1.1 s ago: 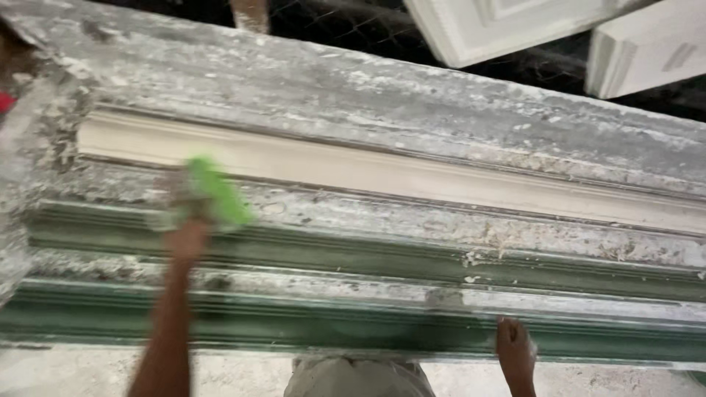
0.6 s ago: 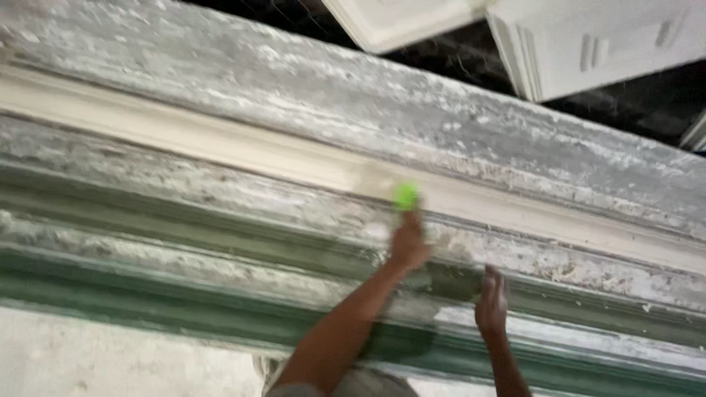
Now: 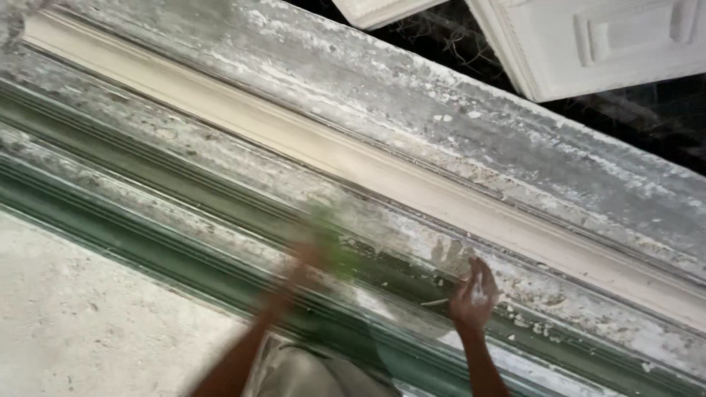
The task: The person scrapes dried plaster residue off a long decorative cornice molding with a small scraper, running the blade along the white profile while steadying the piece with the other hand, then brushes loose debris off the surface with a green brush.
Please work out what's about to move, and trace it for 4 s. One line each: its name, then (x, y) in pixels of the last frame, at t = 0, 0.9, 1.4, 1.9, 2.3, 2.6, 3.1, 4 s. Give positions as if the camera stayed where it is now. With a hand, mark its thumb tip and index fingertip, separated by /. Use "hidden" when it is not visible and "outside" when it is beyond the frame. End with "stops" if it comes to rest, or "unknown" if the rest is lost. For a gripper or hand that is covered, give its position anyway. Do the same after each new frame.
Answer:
green scrub brush: (329, 245) (377, 304) (221, 267) (283, 265) (275, 226) (520, 343) (327, 314) (520, 332)
left hand: (326, 245)/(314, 211) (358, 288)/(359, 250) (234, 271)/(219, 235) (254, 287)/(264, 259) (282, 248)/(271, 228) (501, 346)/(502, 315) (327, 321)/(311, 295) (517, 334)/(508, 295)
right hand: (464, 277)/(473, 260) (417, 287)/(424, 270) (436, 369)/(454, 356) outside outside (513, 391)/(515, 380) outside/(559, 381) (557, 375)/(567, 361)

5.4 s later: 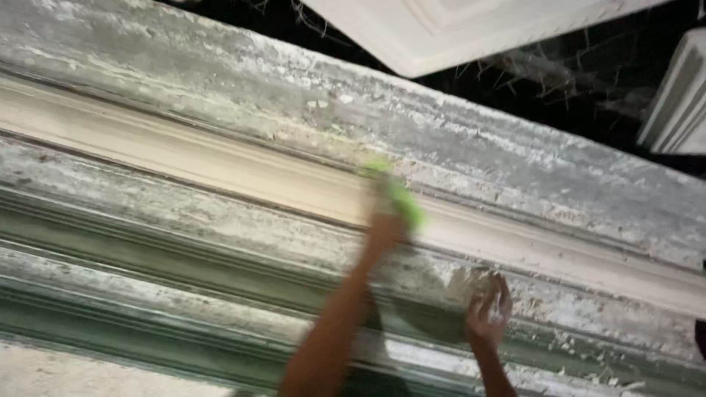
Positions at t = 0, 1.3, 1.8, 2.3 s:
green scrub brush: (394, 196) (534, 232) (414, 182) (464, 201)
left hand: (393, 205)/(378, 174) (527, 215)/(517, 182) (426, 190)/(406, 166) (455, 219)/(447, 184)
right hand: (478, 295)/(492, 279) (575, 290)/(584, 279) (585, 318)/(608, 299) (591, 315)/(612, 296)

